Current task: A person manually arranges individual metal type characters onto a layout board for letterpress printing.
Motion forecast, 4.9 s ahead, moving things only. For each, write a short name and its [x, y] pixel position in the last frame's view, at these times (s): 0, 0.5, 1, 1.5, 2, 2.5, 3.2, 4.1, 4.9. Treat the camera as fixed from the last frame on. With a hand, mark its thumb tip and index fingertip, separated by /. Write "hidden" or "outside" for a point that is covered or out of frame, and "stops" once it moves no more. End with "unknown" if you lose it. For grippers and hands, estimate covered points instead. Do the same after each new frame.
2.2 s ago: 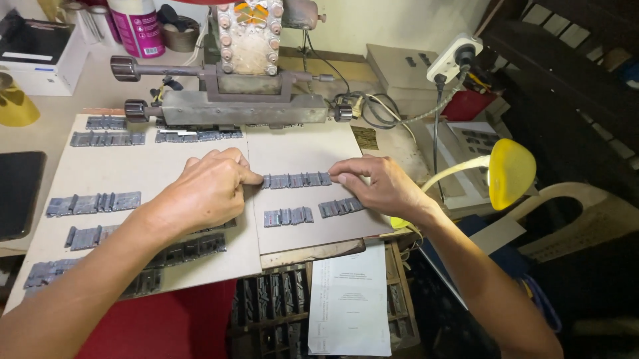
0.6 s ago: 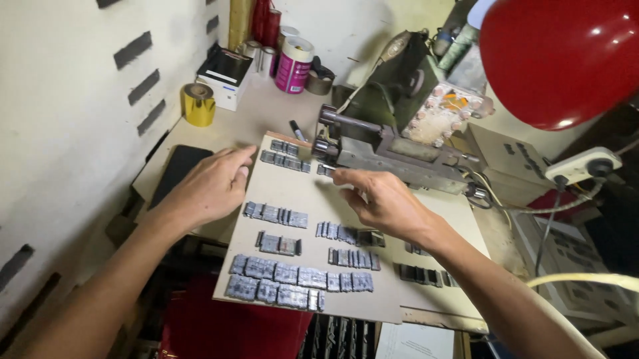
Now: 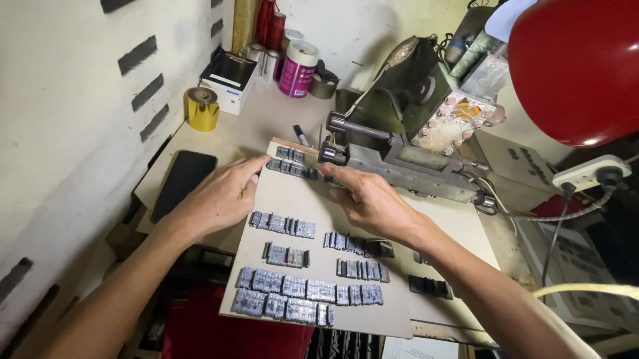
short row of metal type: [293, 170] [292, 169] [291, 170] [293, 187] [299, 197] [302, 202] [315, 207] [362, 221] [341, 216]
left hand: [251, 181]/[269, 160] [251, 180]/[271, 159] [245, 180]/[271, 159] [240, 195]/[273, 177] [242, 205]/[278, 189] [242, 209]/[276, 197] [268, 199]/[290, 202] [320, 215]/[337, 218] [297, 205]/[316, 213]
right hand: [334, 192]/[317, 170] [328, 191]/[312, 168] [329, 194]/[310, 172] [337, 201]/[317, 179] [354, 209]/[331, 185] [355, 211]/[331, 191] [371, 223]/[347, 204] [414, 232]/[391, 217] [415, 218]/[392, 204]

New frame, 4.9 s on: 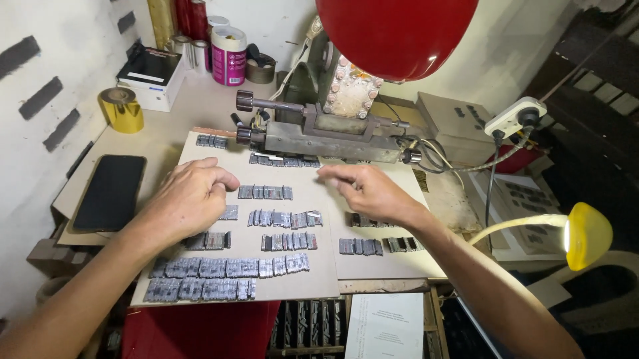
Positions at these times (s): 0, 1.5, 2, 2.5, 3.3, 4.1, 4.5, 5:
row of metal type with white spacers: [285, 161] [288, 164] [288, 165] [289, 170] [288, 171] [289, 171] [292, 171] [295, 172]
left hand: [215, 187]/[241, 193] [237, 173]/[250, 165] [237, 175]/[250, 171] [234, 183]/[249, 179] [238, 170]/[247, 174] [233, 174]/[245, 180] [218, 171]/[238, 177] [219, 170]/[240, 173]

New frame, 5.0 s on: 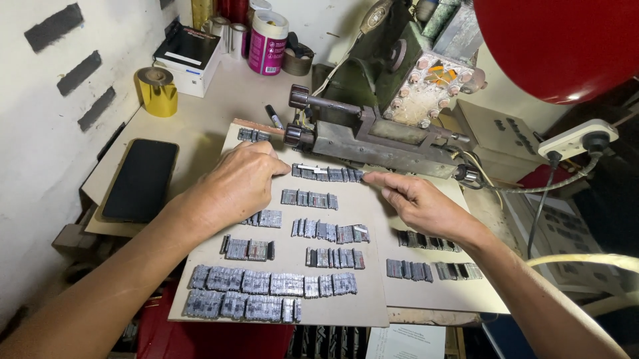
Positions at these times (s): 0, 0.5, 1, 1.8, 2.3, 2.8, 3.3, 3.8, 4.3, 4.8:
row of metal type with white spacers: [327, 174] [332, 173] [362, 178] [427, 203] [451, 207] [474, 214] [495, 219] [508, 225] [512, 225] [489, 221]
left hand: [264, 171]/[284, 176] [266, 180]/[282, 184] [258, 186]/[294, 169] [315, 191]/[324, 196] [335, 199]/[338, 202] [355, 205]/[360, 208] [366, 209]/[374, 210] [378, 214]/[384, 216] [407, 213]/[406, 197] [405, 216]/[407, 208]
right hand: [388, 189]/[364, 176] [387, 187]/[366, 173] [391, 196]/[366, 179] [437, 211]/[407, 192] [454, 214]/[422, 198] [467, 220]/[438, 205] [478, 222]/[450, 208] [489, 226]/[463, 211] [464, 224]/[449, 194] [449, 220]/[443, 200]

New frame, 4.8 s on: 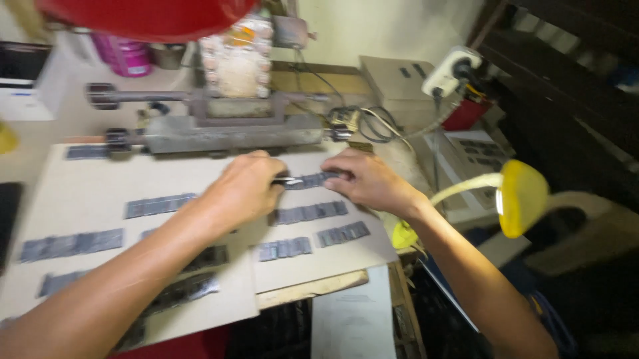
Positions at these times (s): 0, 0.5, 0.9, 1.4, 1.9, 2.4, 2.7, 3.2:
short row of metal type: [160, 205] [160, 205] [160, 205] [160, 205] [191, 206] [246, 201] [271, 200] [290, 200]
row of metal type with white spacers: [308, 181] [290, 181] [275, 188] stops
left hand: [280, 193]/[285, 184] [278, 185]/[280, 179] [237, 178]/[248, 172] [88, 226]/[97, 238] [150, 220]/[158, 230] [206, 213]/[205, 222] [228, 211]/[230, 219] [239, 209]/[246, 214]
right hand: [329, 184]/[322, 166] [324, 178]/[317, 164] [328, 175]/[320, 156] [221, 201]/[197, 191] [243, 198]/[221, 184] [287, 191]/[266, 183] [308, 189]/[289, 182] [324, 190]/[307, 182]

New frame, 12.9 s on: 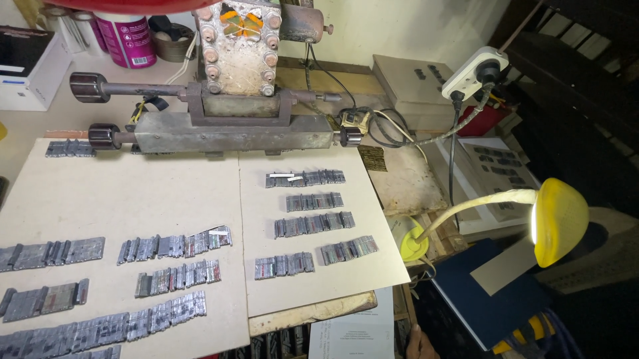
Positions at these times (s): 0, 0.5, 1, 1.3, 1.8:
right hand: [416, 328]/[407, 334] [416, 325]/[409, 328] [416, 326]/[411, 331] [419, 323]/[414, 327] [350, 352]/[354, 336]

